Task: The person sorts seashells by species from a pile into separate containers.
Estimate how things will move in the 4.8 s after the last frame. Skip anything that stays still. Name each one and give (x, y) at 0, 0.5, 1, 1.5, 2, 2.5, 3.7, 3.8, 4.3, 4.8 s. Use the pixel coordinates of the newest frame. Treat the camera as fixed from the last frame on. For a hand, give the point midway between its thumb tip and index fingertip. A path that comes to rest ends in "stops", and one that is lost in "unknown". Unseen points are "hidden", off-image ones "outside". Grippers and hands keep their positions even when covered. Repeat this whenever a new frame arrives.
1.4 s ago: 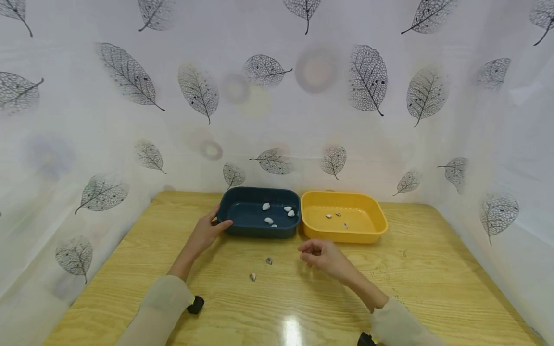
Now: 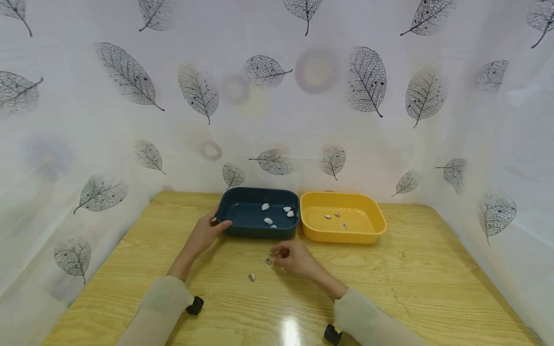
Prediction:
small grey-brown seashell: (268, 260) (268, 260) (268, 261) (269, 261) (270, 261) (281, 256) (314, 232) (317, 231) (337, 219) (347, 214)
right hand: (272, 259) (269, 262) (267, 262) (269, 264) (270, 264) (280, 259) (313, 235) (316, 234) (336, 222) (346, 214)

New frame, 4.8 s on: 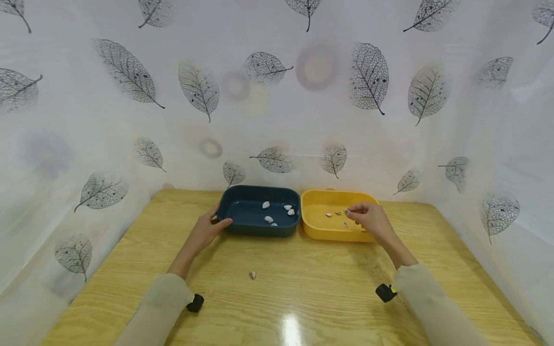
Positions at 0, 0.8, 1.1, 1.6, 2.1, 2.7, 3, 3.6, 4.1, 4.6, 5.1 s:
small grey-brown seashell: (348, 212) (324, 226) stops
right hand: (347, 213) (335, 215) (324, 224) (301, 247) (283, 261) (272, 267) (268, 269) (258, 273) (254, 276) stops

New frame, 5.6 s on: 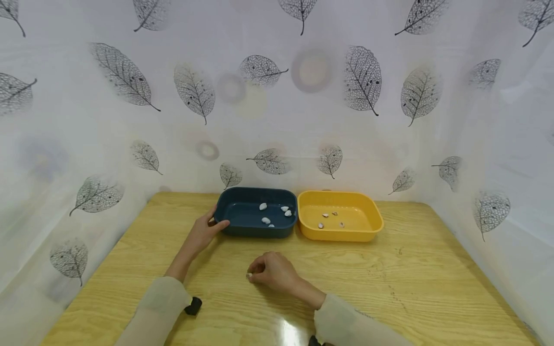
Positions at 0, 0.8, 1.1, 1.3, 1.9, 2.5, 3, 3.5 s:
small cream seashell: (249, 275) (257, 267) (270, 256) (277, 251) (296, 237) (315, 222) (329, 213) (335, 207)
right hand: (247, 277) (257, 270) (269, 259) (276, 253) (295, 240) (315, 225) (329, 216) (334, 208)

